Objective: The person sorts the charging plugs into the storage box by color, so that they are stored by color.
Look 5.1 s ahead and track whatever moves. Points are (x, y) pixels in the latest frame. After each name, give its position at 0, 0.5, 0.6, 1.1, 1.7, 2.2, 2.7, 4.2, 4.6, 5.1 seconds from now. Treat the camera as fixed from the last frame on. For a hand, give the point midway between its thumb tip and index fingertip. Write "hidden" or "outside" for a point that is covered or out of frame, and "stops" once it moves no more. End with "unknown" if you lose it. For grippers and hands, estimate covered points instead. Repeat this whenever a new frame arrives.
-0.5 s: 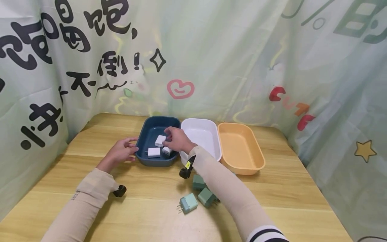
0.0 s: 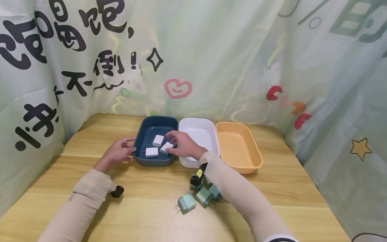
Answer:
green charging plug: (187, 203) (187, 203) (187, 203) (187, 203) (187, 203) (186, 201) (184, 194) (185, 161) (186, 154) (189, 147)
right hand: (169, 144) (177, 159) (178, 163) (184, 184) (189, 200) (191, 205) (189, 196) (188, 163) (190, 155) (192, 149)

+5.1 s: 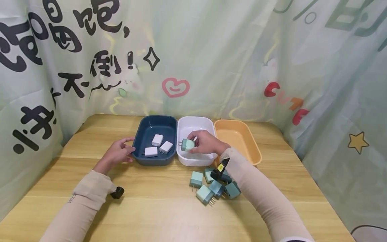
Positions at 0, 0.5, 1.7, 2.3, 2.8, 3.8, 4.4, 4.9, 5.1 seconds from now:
green charging plug: (187, 145) (189, 139) (196, 149) stops
right hand: (191, 148) (193, 142) (196, 137) (199, 143) (201, 151) (203, 172) (201, 178) (200, 179) (198, 180)

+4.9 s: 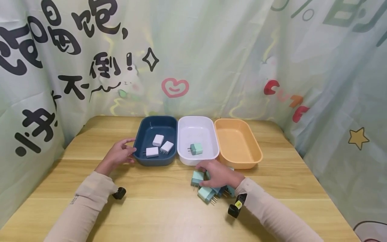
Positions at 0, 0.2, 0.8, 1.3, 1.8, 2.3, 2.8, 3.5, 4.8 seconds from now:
green charging plug: (197, 178) (197, 178) (195, 175) (195, 170) (195, 160) (194, 152) (193, 147) (191, 140) (190, 136)
right hand: (200, 178) (199, 179) (197, 177) (198, 170) (198, 160) (197, 153) (196, 147) (194, 140) (195, 134)

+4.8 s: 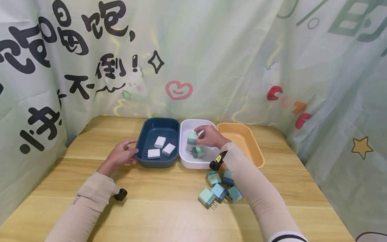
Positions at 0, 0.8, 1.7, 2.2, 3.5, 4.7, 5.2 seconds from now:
green charging plug: (192, 138) (187, 144) stops
green charging plug: (213, 178) (213, 178) (213, 178) (213, 178) (214, 177) (211, 171) (209, 161)
right hand: (197, 137) (206, 150) (220, 176) (219, 178) (218, 177) (215, 171) (213, 161)

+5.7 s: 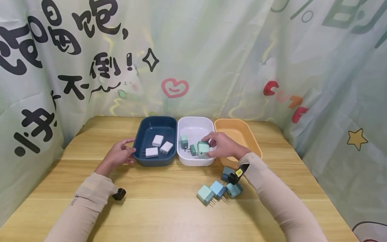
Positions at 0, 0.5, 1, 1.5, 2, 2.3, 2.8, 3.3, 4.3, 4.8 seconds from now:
green charging plug: (203, 149) (201, 143) (200, 139) (197, 136) stops
right hand: (207, 149) (205, 143) (204, 139) (202, 136) (201, 136) (201, 136) (202, 136) (204, 137) (207, 161) (205, 178)

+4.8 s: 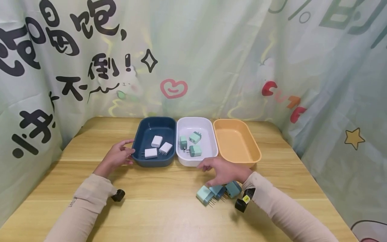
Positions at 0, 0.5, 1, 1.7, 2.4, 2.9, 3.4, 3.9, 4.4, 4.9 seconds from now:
green charging plug: (204, 195) (204, 195) (204, 195) (203, 191) (202, 183) (201, 174) (201, 167) (202, 161) (203, 155) (204, 150)
right hand: (205, 178) (206, 192) (208, 199) (206, 196) (204, 187) (202, 178) (202, 171) (203, 164) (205, 157) (204, 151)

